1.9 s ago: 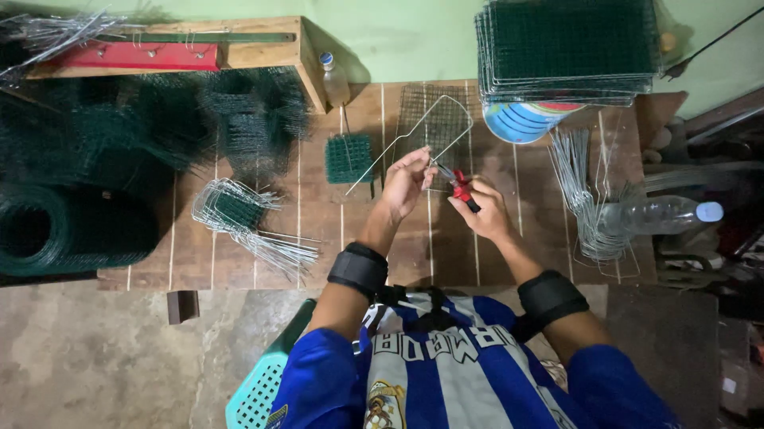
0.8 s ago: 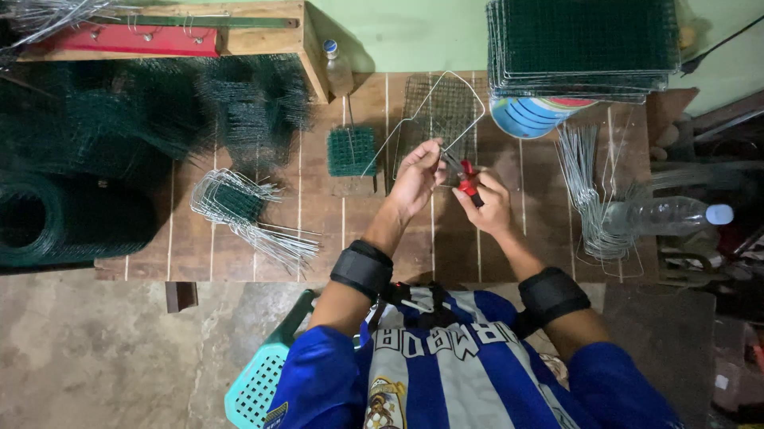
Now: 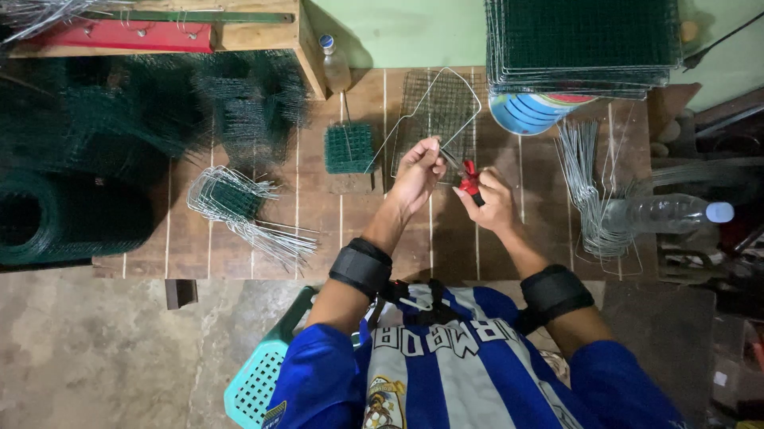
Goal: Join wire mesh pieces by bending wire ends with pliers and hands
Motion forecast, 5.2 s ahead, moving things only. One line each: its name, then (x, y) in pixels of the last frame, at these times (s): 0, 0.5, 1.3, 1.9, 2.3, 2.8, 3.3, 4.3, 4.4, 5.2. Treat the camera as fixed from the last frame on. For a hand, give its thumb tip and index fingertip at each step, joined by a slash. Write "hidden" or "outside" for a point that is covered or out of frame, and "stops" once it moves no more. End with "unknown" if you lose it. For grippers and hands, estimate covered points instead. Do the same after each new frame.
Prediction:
red-handled needle-nose pliers: (467, 175) (471, 172) (509, 138) (508, 153) (497, 171) (482, 170) (464, 171) stops
bent wire frame with mesh piece: (438, 108) (436, 108) (452, 138) (448, 142) (440, 126) (421, 134) (402, 137) stops
left hand: (433, 144)/(440, 139) (430, 144)/(433, 138) (441, 168)/(441, 160) (463, 170)/(467, 149) (458, 151)/(461, 129) (437, 162)/(440, 133) (422, 161)/(423, 138) (415, 167)/(420, 150) (417, 168)/(421, 150) (424, 166)/(420, 151)
right hand: (457, 189)/(465, 183) (464, 186)/(468, 182) (476, 154)/(486, 164) (496, 166)/(491, 168) (496, 185)/(490, 188) (476, 180)/(473, 176) (456, 184)/(461, 175) (452, 190)/(460, 181) stops

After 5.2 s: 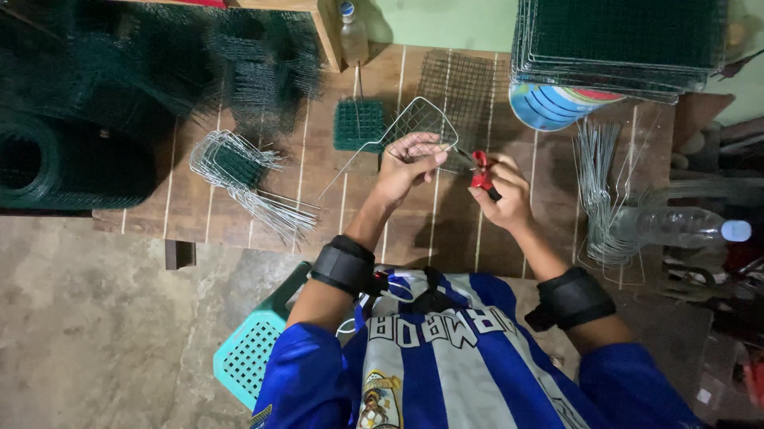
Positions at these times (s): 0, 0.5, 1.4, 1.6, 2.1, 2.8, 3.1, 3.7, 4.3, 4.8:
red-handled needle-nose pliers: (479, 169) (477, 169) (475, 152) (475, 151) (477, 154) (468, 167) (465, 169) (461, 178) (468, 173) (472, 172)
bent wire frame with mesh piece: (418, 129) (419, 123) (424, 113) (426, 116) (431, 133) (429, 145) stops
left hand: (441, 156)/(438, 140) (440, 152)/(439, 135) (438, 149)/(444, 126) (436, 154)/(445, 130) (435, 170)/(446, 147) (433, 180)/(446, 162) (437, 187)/(444, 161) (441, 179)/(442, 156) stops
right hand: (469, 186)/(479, 179) (467, 177)/(472, 172) (456, 159)/(467, 139) (459, 157)/(471, 142) (472, 148)/(478, 139) (457, 170)/(465, 155) (452, 175)/(464, 165) (440, 192)/(455, 176) (454, 183)/(461, 163) (460, 175)/(467, 161)

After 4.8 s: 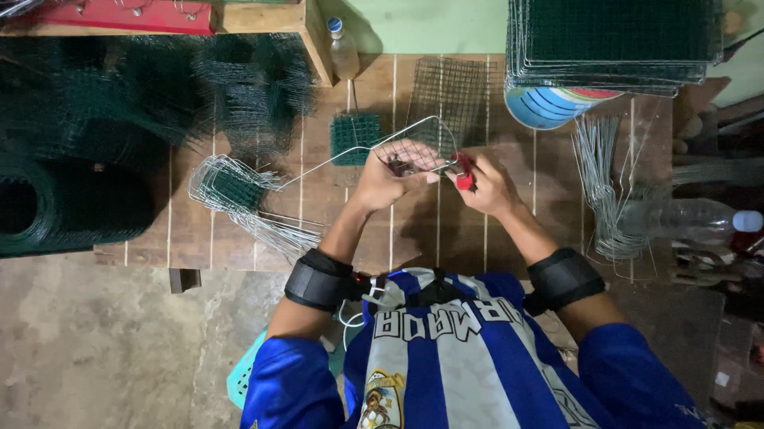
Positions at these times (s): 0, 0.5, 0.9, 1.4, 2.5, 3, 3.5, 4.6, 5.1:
red-handled needle-nose pliers: (462, 173) (455, 175) (452, 174) (446, 171) (467, 145) (466, 131) (465, 137) (462, 147) (461, 148)
bent wire frame with mesh piece: (414, 145) (405, 146) (400, 145) (391, 148) (390, 135) (410, 137) (411, 139) (415, 146) (419, 149)
left hand: (433, 179)/(430, 159) (430, 163)/(429, 144) (425, 154)/(421, 142) (415, 151)/(409, 140) (413, 155)/(406, 126) (428, 171)/(424, 137) (428, 176)/(427, 145) (431, 181)/(433, 149) (433, 183)/(434, 150)
right hand: (451, 176)/(456, 162) (447, 187)/(451, 179) (443, 192)/(443, 183) (440, 193)/(442, 182) (455, 166)/(449, 159) (441, 166)/(441, 158) (440, 167)/(439, 165) (452, 168)/(443, 154) (456, 171)/(423, 154)

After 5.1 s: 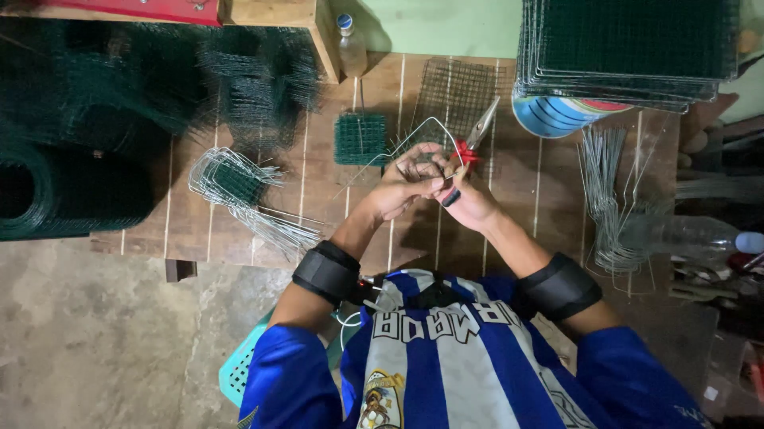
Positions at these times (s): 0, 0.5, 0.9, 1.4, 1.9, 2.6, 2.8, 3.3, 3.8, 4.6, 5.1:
red-handled needle-nose pliers: (468, 148) (465, 151) (462, 154) (462, 153) (490, 134) (495, 140) (492, 143) (497, 149) (494, 148) (481, 153) (491, 135)
bent wire frame with mesh piece: (425, 148) (426, 151) (426, 153) (426, 154) (425, 148) (431, 149) (428, 150) (436, 157) (436, 156) (429, 160) (424, 179)
left hand: (438, 183)/(440, 149) (439, 186)/(443, 152) (439, 188)/(443, 155) (440, 193)/(445, 159) (440, 181)/(435, 152) (404, 136)/(417, 132) (403, 135)/(416, 133) (398, 138)/(404, 132) (403, 134)/(408, 129) (410, 128)/(415, 136) (434, 144)/(426, 145)
right hand: (462, 171)/(430, 153) (464, 177)/(451, 177) (462, 179)/(432, 164) (460, 182)/(456, 185) (472, 152)/(469, 158) (462, 158)/(465, 161) (457, 165)/(461, 166) (464, 175)/(470, 177) (463, 172)/(470, 175) (462, 176)/(460, 170) (464, 159)/(457, 153)

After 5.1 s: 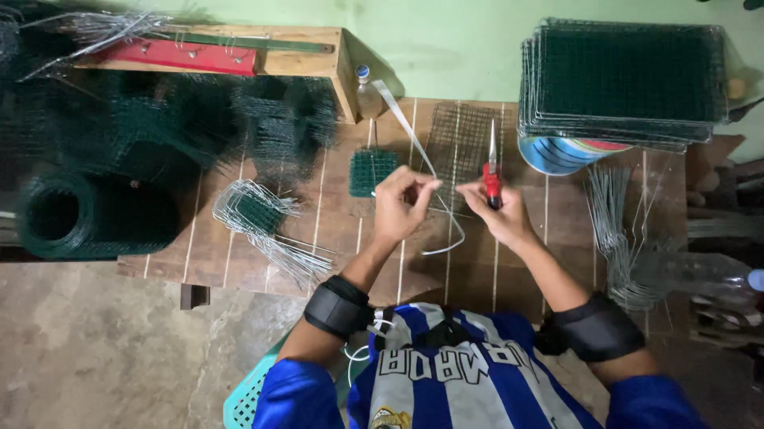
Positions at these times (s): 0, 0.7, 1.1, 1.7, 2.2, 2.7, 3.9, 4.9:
red-handled needle-nose pliers: (492, 174) (462, 173) (498, 152) (516, 151) (510, 154) (509, 154) (454, 185) (453, 189)
bent wire frame with mesh piece: (427, 214) (422, 221) (447, 188) (438, 150) (423, 154) (416, 153) (388, 149) (383, 150)
left hand: (436, 182)/(430, 182) (443, 215)/(438, 201) (420, 200)/(380, 156) (423, 166)/(438, 153) (413, 161)/(421, 146) (428, 169)/(429, 159) (405, 163)/(391, 157) (405, 167)/(392, 159)
right hand: (466, 196)/(459, 189) (452, 204)/(453, 209) (469, 167)/(464, 175) (485, 152)/(484, 160) (474, 157)/(469, 159) (472, 161)/(472, 165) (449, 208)/(456, 201) (447, 208)/(455, 202)

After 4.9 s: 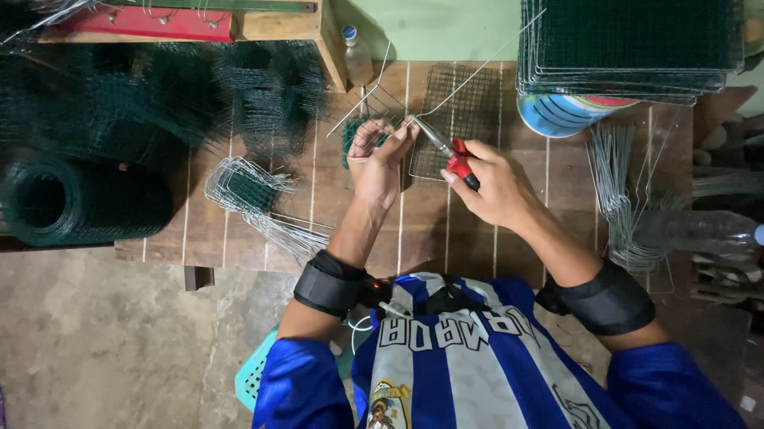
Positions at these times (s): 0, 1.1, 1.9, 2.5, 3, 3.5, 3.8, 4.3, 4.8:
red-handled needle-nose pliers: (452, 156) (455, 162) (477, 159) (482, 166) (479, 170) (479, 169) (479, 172) (472, 175) (467, 164)
bent wire frame with mesh piece: (377, 118) (380, 119) (392, 137) (398, 133) (397, 139) (399, 139) (396, 141) (389, 137) (383, 133)
left hand: (401, 136)/(387, 127) (403, 141)/(387, 130) (417, 164)/(406, 146) (422, 170)/(413, 147) (423, 172)/(412, 151) (424, 173)/(414, 148) (426, 170)/(414, 152) (419, 166)/(405, 149) (411, 162)/(394, 144)
right hand: (446, 177)/(455, 169) (456, 185)/(453, 170) (483, 173)/(475, 149) (484, 174)/(480, 159) (482, 184)/(473, 166) (480, 179)/(477, 166) (483, 188)/(475, 177) (474, 192)/(471, 178) (471, 191)/(466, 174)

